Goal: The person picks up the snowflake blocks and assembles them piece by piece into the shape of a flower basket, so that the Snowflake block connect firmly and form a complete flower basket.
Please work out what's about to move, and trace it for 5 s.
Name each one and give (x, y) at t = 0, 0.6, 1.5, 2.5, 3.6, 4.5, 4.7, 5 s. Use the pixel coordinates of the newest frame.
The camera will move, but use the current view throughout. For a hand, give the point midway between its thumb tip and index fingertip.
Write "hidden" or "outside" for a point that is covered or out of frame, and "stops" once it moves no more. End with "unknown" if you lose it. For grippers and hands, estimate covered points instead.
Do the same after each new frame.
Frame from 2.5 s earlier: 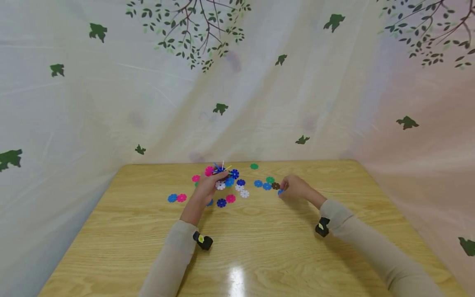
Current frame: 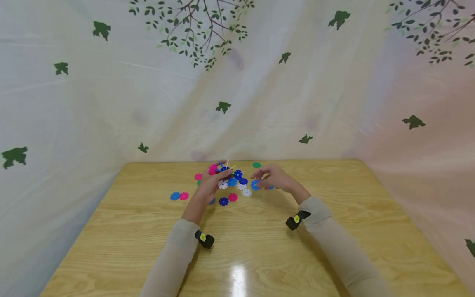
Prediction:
light blue snowflake block: (255, 183) (243, 165) (238, 167) (237, 168) (238, 169) (233, 171) stops
right hand: (255, 182) (244, 162) (239, 164) (237, 166) (238, 167) (236, 167) (242, 164) (258, 164)

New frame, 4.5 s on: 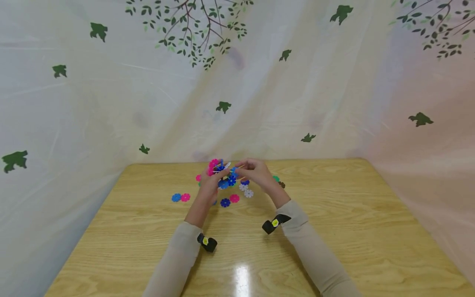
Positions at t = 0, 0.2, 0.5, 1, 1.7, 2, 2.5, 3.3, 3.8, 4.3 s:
brown snowflake block: (281, 185) (281, 185) (281, 185) (281, 185) (280, 186) (279, 186) (270, 179) (240, 162) (237, 165) (236, 166)
right hand: (237, 168) (243, 164) (259, 164) (279, 179) (280, 187) (279, 187) (270, 178) (241, 159) (238, 162) (237, 164)

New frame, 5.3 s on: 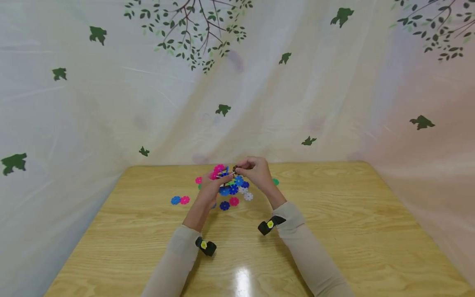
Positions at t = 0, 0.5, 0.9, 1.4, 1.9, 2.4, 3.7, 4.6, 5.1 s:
multicolored snowflake block assembly: (226, 180) (226, 180) (224, 178) (223, 178) (222, 178) (221, 180) (217, 173) stops
light blue snowflake block: (239, 181) (238, 182) (236, 180) (236, 179) (234, 179) (233, 182) (228, 181) stops
left hand: (232, 171) (232, 174) (229, 170) (230, 168) (227, 168) (228, 169) (221, 160) (220, 165) (225, 168)
right hand: (237, 168) (237, 170) (235, 167) (235, 166) (234, 166) (231, 169) (231, 169) (256, 172) (265, 186)

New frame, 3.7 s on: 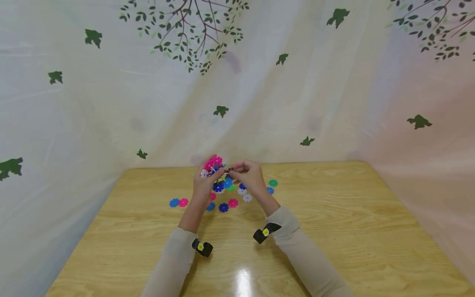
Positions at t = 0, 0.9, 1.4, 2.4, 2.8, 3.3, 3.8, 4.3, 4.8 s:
brown snowflake block: (229, 172) (231, 173) (234, 174) (234, 177) (236, 179) stops
light blue snowflake block: (269, 191) (269, 191) (269, 191) (269, 192) (259, 182) (244, 168) (236, 170) stops
left hand: (221, 161) (220, 166) (225, 169) (226, 172) (227, 173) stops
right hand: (231, 170) (256, 172) (265, 186) (269, 193) (259, 181) (245, 165) (236, 167) stops

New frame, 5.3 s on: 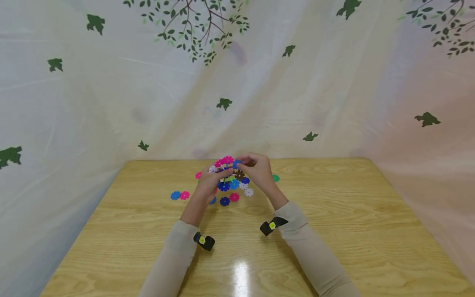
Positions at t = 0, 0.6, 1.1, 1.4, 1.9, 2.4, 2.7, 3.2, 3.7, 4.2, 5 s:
multicolored snowflake block assembly: (227, 174) (226, 173) (229, 174) (227, 173) (229, 170) (239, 167) (246, 163) (239, 172) (235, 171) (231, 171) (227, 170)
brown snowflake block: (239, 175) (238, 174) (241, 177) (240, 175) hidden hidden hidden (243, 186) (241, 181) (238, 179) (235, 179)
left hand: (232, 168) (233, 165) (232, 167) (229, 165) (225, 158) (230, 160) (231, 160) (237, 161) (233, 160) (230, 160) (226, 159)
right hand: (236, 162) (236, 162) (238, 164) (236, 160) (226, 176) (237, 170) (242, 169) (238, 174) (239, 168) (241, 163) (250, 168)

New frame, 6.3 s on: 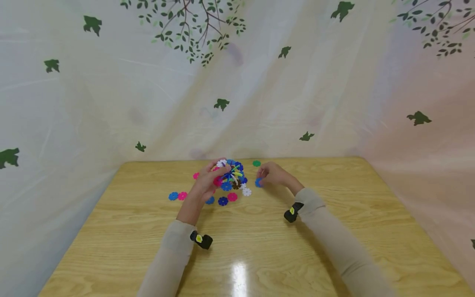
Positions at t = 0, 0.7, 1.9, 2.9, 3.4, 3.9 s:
multicolored snowflake block assembly: (229, 175) (227, 173) (225, 168) stops
brown snowflake block: (236, 185) (233, 183) hidden (227, 181) stops
light blue snowflake block: (259, 182) (248, 163) (241, 162) (236, 164) stops
right hand: (259, 181) (248, 160) (242, 159) (238, 161) (236, 163) (259, 164)

